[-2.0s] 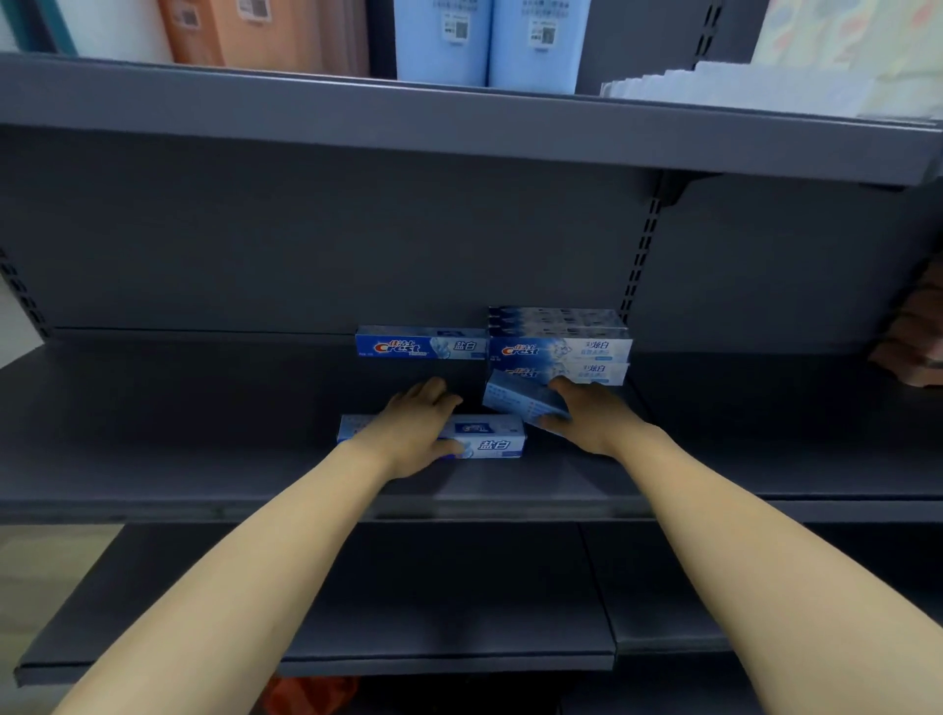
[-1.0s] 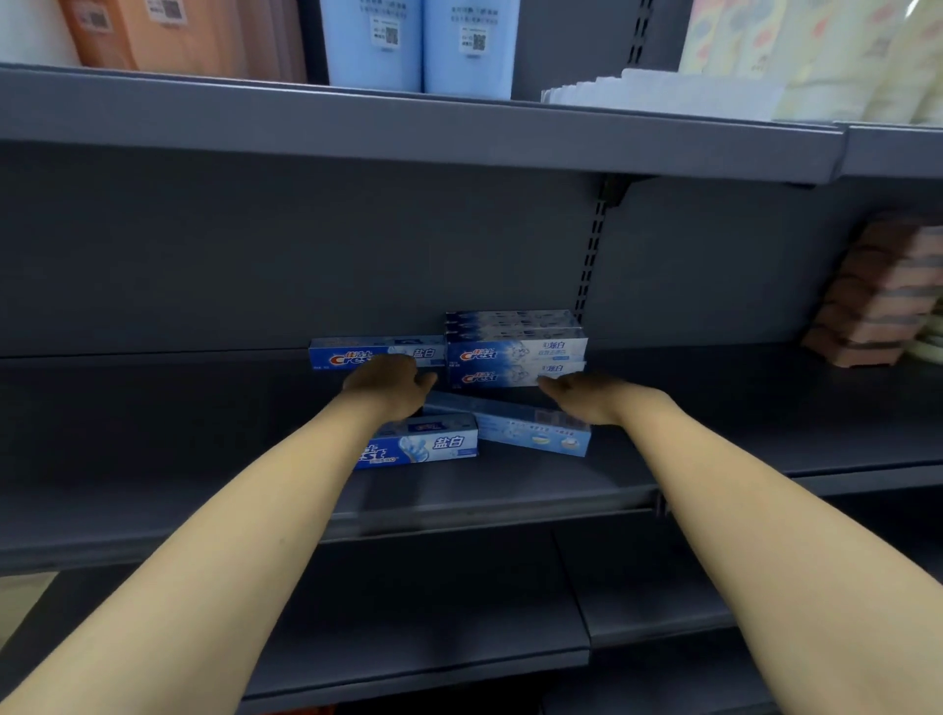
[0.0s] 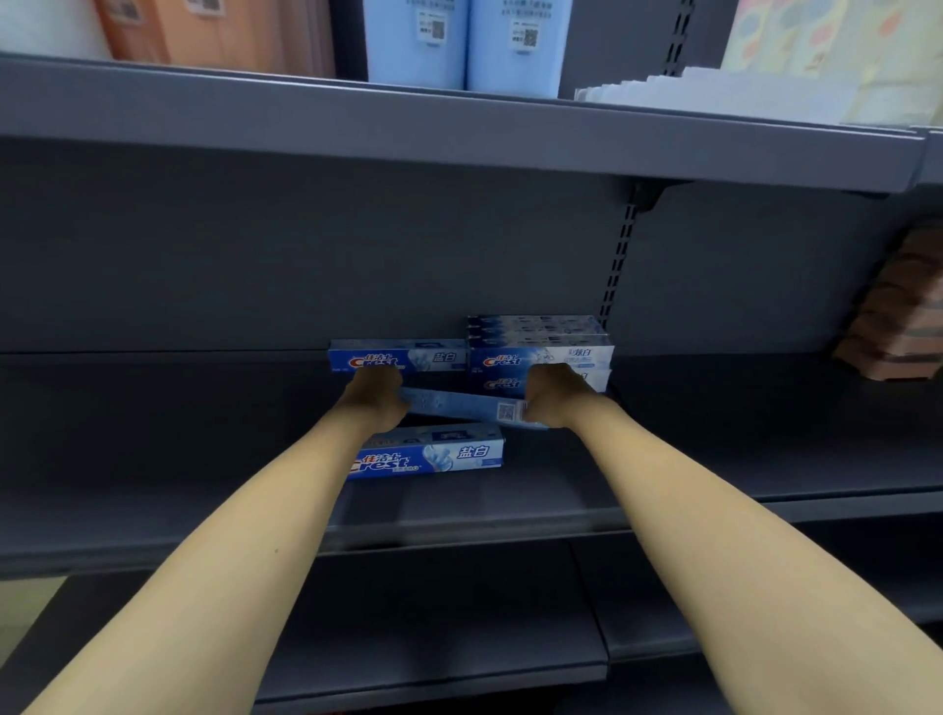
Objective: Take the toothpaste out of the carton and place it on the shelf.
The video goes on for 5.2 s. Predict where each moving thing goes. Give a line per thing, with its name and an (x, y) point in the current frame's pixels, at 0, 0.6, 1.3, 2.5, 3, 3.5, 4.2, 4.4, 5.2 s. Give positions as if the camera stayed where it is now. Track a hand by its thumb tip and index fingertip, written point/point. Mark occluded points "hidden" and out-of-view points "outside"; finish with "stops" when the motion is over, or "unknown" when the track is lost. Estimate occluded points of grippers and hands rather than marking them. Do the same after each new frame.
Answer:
blue Crest toothpaste box: (413, 451) (413, 451) (413, 451) (400, 421) (393, 390) stops
blue Crest toothpaste box: (469, 408) (465, 409) (407, 413) (401, 394) (394, 367) stops
left hand: (405, 397)/(399, 387) (405, 416)/(415, 392) (361, 397)/(353, 412) (366, 424)/(362, 382) (378, 394)/(374, 349) (377, 382)/(377, 341) (443, 418)/(430, 373) (487, 521)/(481, 472) outside
right hand: (536, 407)/(540, 405) (530, 433)/(527, 394) (459, 399)/(473, 413) (434, 422)/(428, 377) (427, 389)/(416, 362) (429, 379)/(415, 350) (477, 426)/(471, 400) (529, 543)/(525, 525) outside

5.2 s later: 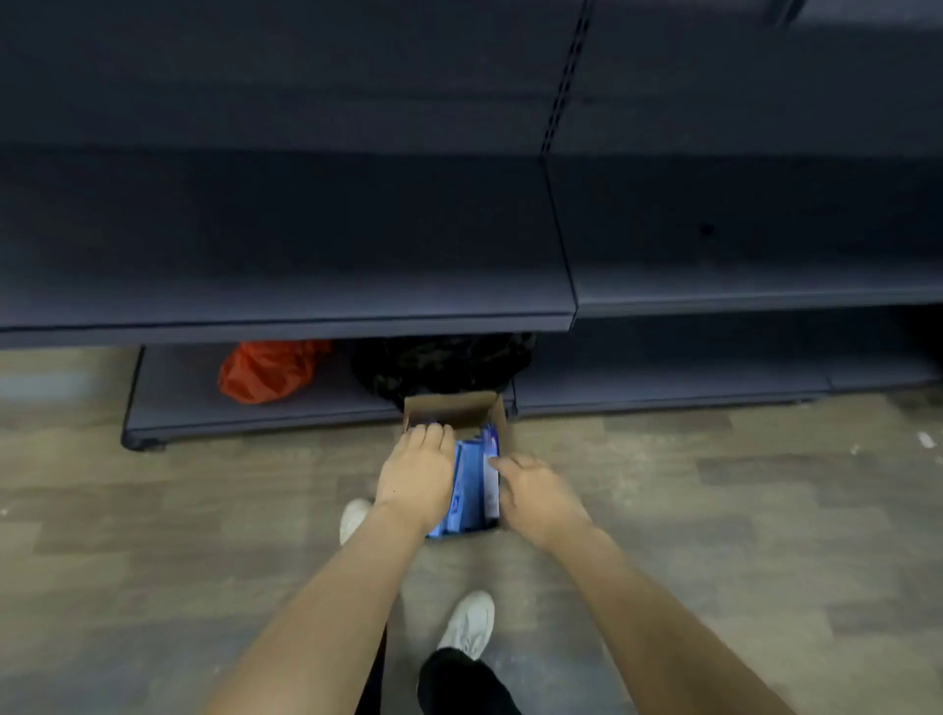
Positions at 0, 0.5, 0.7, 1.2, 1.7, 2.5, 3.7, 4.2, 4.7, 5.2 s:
blue Crest toothpaste box: hidden (413, 477) (413, 477) (413, 477) (422, 481) (383, 439) outside outside outside outside
blue Crest toothpaste box: hidden (440, 482) (440, 482) (440, 482) (441, 482) (463, 448) outside outside outside outside
left hand: (443, 462)/(448, 411) (429, 500)/(435, 490) (429, 490)/(433, 480) (424, 484)/(427, 475) (429, 487)/(438, 470) (393, 423)/(408, 411) outside outside outside outside
right hand: (507, 479)/(489, 448) (460, 503)/(465, 482) (455, 500)/(464, 484) (448, 496)/(462, 483) (449, 484)/(455, 483) (477, 462)/(463, 448) outside outside outside outside

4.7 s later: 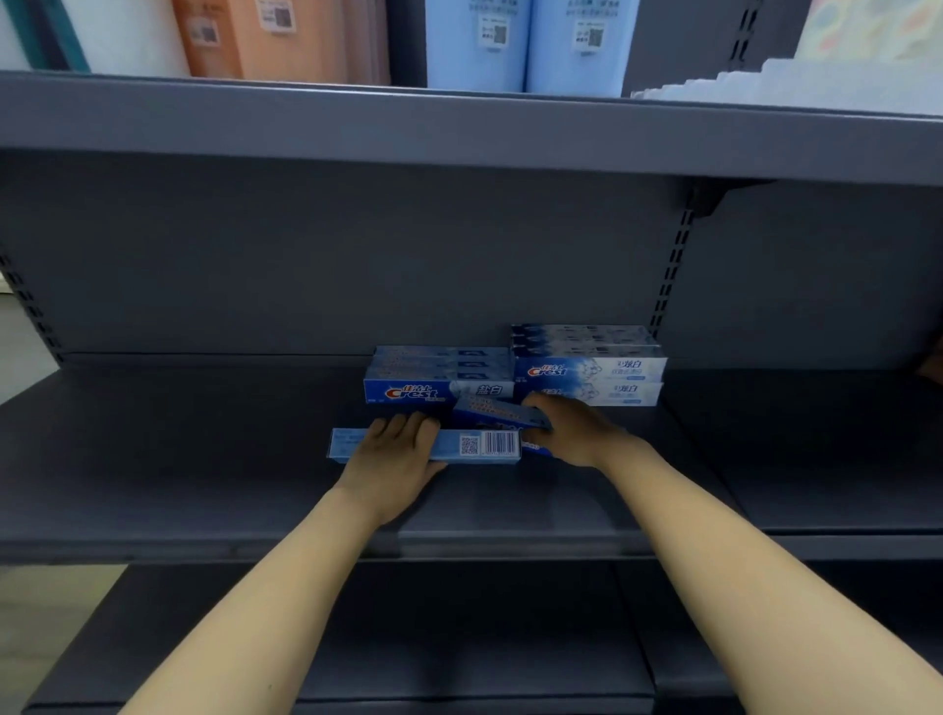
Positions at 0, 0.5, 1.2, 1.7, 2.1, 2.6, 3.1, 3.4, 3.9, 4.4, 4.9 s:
blue Crest toothpaste box: (424, 445) (425, 466) (430, 468) (455, 468) (450, 467) (444, 470) (445, 474) (445, 476) (447, 476) (447, 468) (428, 361)
blue Crest toothpaste box: (530, 423) (528, 428) (526, 428) (501, 428) (461, 424) (456, 419) (453, 439) (447, 437) (447, 438) (448, 432) (425, 330)
left hand: (445, 458)/(424, 442) (449, 467)/(437, 416) (431, 481)/(422, 446) (456, 473)/(467, 424) (409, 464)/(402, 385) (394, 460)/(388, 371) (370, 465)/(375, 402) (372, 446)/(376, 405) (396, 469)/(409, 416) (396, 462)/(412, 418) (383, 357)/(395, 318)
right hand: (521, 433)/(521, 410) (520, 432)/(521, 409) (527, 435)/(521, 411) (507, 432)/(487, 404) (469, 433)/(452, 398) (453, 419)/(441, 377) (482, 458)/(464, 388) (499, 450)/(488, 401) (489, 475)/(484, 409) (490, 458)/(477, 395) (467, 353)/(453, 304)

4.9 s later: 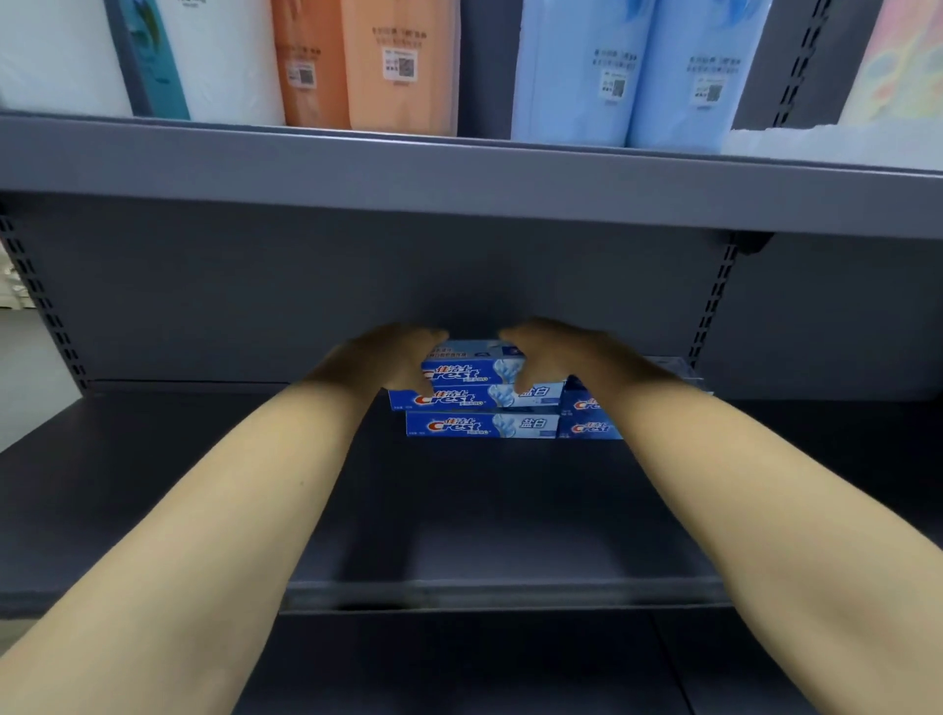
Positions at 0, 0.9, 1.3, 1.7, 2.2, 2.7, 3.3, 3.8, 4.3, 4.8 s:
blue Crest toothpaste box: (476, 395) (480, 384) (482, 382) stops
blue Crest toothpaste box: (474, 364) (481, 356) (482, 352) stops
left hand: (434, 392)/(443, 351) (449, 377)/(455, 329) (441, 374)/(460, 312) (417, 406)/(435, 357) (427, 403)/(437, 357) (439, 385)/(453, 316) (578, 534)/(547, 468) outside outside outside
right hand: (518, 388)/(500, 337) (513, 375)/(508, 332) (519, 368)/(509, 318) (547, 417)/(526, 378) (528, 408)/(517, 357) (536, 387)/(519, 316) (602, 501)/(607, 435) outside outside outside

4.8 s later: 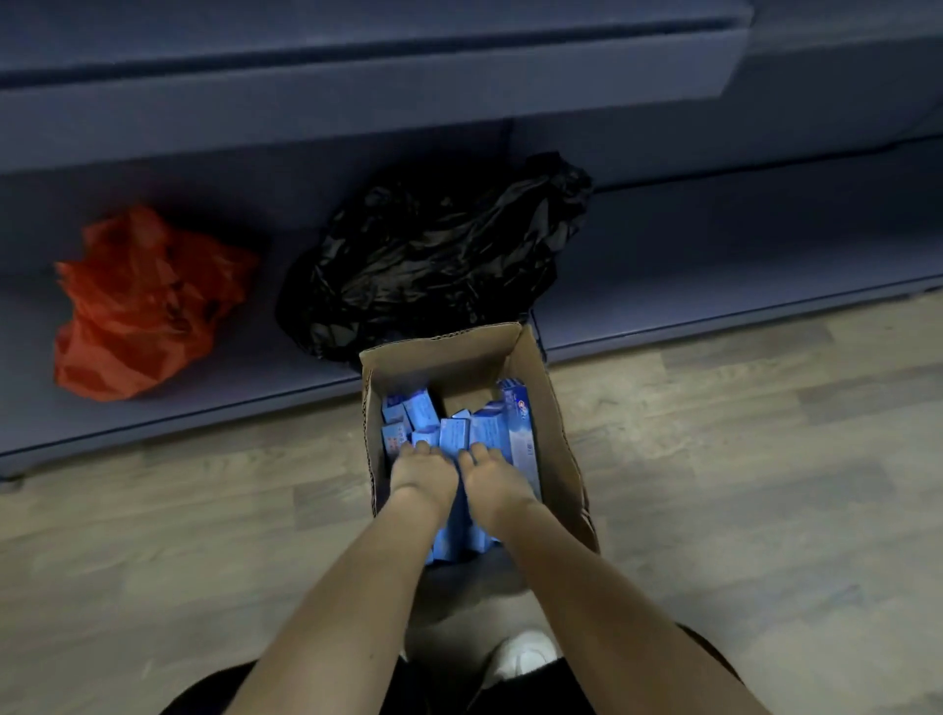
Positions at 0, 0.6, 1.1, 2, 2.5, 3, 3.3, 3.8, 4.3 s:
blue Crest toothpaste box: hidden (410, 496) (411, 513) (381, 454) outside hidden hidden hidden hidden
open brown cardboard carton: (471, 464) (471, 464) (457, 478) (430, 505) (430, 505) (430, 505) (430, 505) hidden hidden
left hand: (433, 488)/(438, 450) (414, 465)/(418, 426) (412, 484)/(413, 465) (406, 429)/(411, 423) unknown
right hand: (479, 484)/(466, 446) (440, 445)/(438, 398) (436, 505)/(433, 455) (432, 423)/(464, 409) unknown

